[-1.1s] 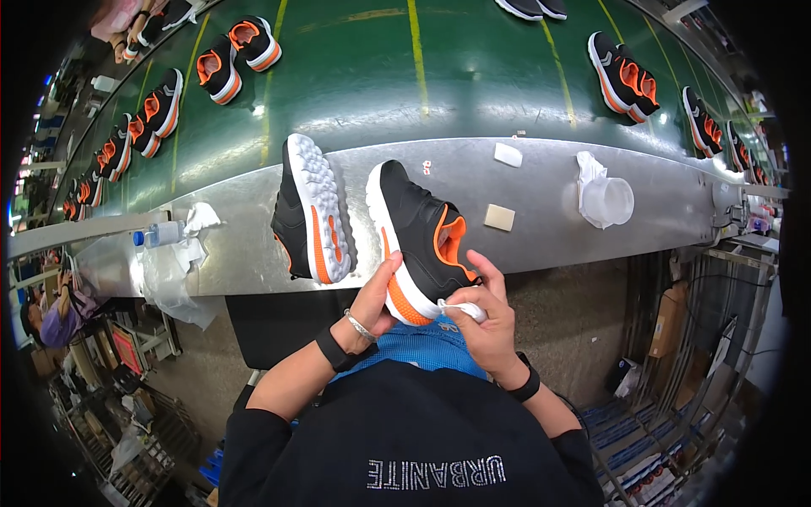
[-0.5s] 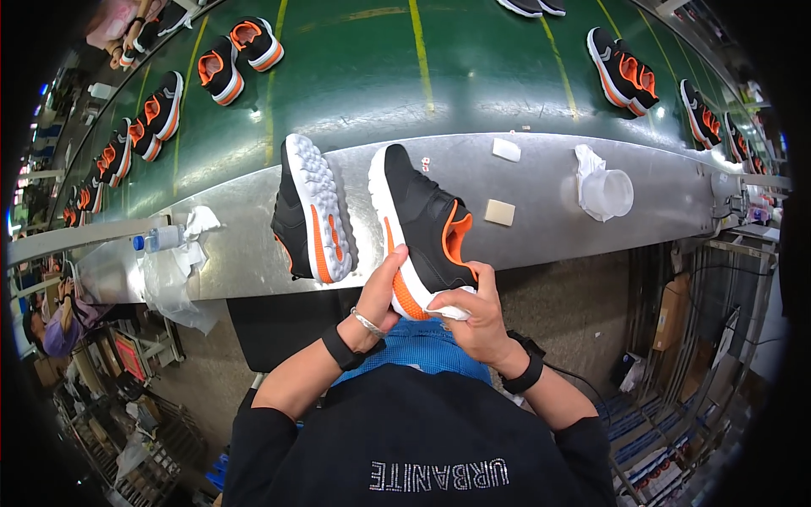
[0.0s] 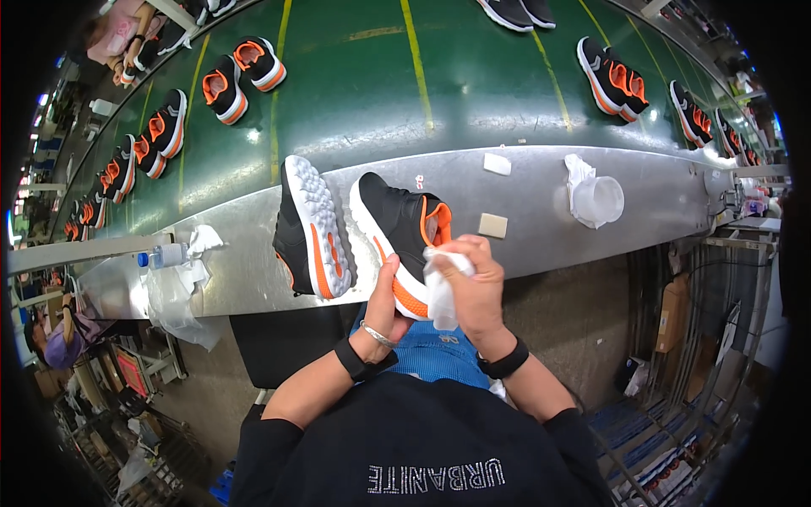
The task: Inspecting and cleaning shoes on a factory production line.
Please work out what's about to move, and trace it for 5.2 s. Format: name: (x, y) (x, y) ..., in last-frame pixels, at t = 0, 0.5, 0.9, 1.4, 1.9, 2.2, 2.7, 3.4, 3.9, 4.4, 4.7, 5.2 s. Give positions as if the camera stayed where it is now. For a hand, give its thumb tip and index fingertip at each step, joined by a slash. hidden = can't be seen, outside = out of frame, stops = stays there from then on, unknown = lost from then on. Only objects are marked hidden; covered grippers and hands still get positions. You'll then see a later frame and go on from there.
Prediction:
black and orange sneaker: (402, 243) (385, 226) (370, 225) (367, 210) (379, 212) (391, 218) (392, 218) (385, 207) (369, 208) (399, 201) (398, 214) (391, 218)
white wiping cloth: (444, 284) (480, 243) (444, 256) (419, 271) (449, 255) (437, 273) (448, 267) (603, 216) (594, 205) (448, 269) (443, 279) (439, 284)
left hand: (391, 256)/(418, 255) (361, 242)/(394, 238) (346, 239)/(391, 231) (340, 234)/(386, 223) (349, 227)/(401, 219) (360, 229)/(411, 225) (359, 235)/(413, 230) (354, 219)/(404, 217) (338, 219)/(394, 216) (367, 216)/(417, 212) (366, 229)/(418, 226) (356, 237)/(411, 230)
right hand: (437, 262)/(443, 254) (482, 219)/(484, 211) (438, 249)/(441, 235) (416, 256)/(422, 248) (448, 244)/(452, 237) (424, 276)/(431, 262) (445, 256)/(451, 250) (603, 211)/(604, 205) (598, 206)/(600, 200) (441, 264)/(443, 256) (427, 272)/(430, 268) (425, 277)/(429, 271)

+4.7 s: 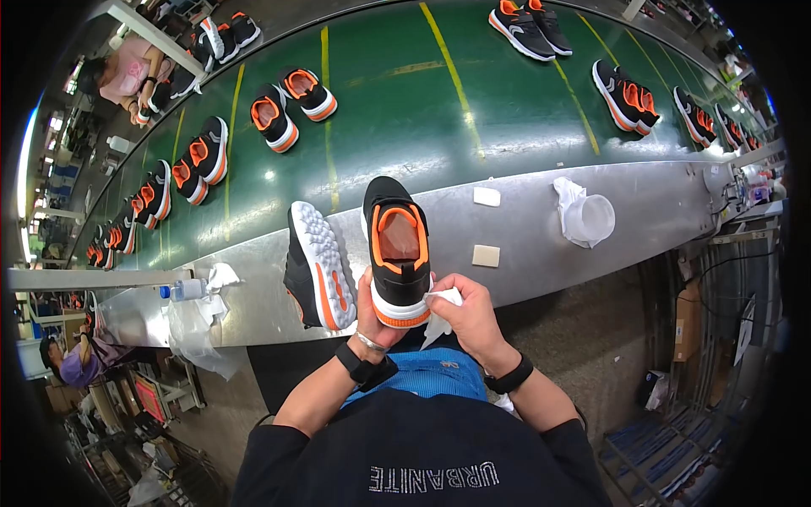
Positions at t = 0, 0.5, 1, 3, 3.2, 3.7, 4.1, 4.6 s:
black and orange sneaker: (398, 251) (391, 255) (381, 256) (388, 252) (382, 249) (394, 244) (375, 256) (374, 257)
white wiping cloth: (441, 309) (437, 314) (435, 316) (410, 323) (414, 320) (462, 265) (439, 257) (439, 257)
left hand: (369, 266)/(417, 261) (361, 274)/(411, 265) (351, 279)/(400, 268) (362, 269)/(406, 263) (359, 272)/(400, 265) (384, 275)/(392, 271) (382, 303)/(348, 283) (316, 319)/(306, 316)
right hand: (426, 303)/(429, 299) (424, 307)/(428, 302) (423, 305)/(424, 301) (399, 319)/(406, 314) (399, 314)/(408, 312) (456, 249)/(464, 244) (415, 298)/(424, 283) (376, 323)/(386, 308)

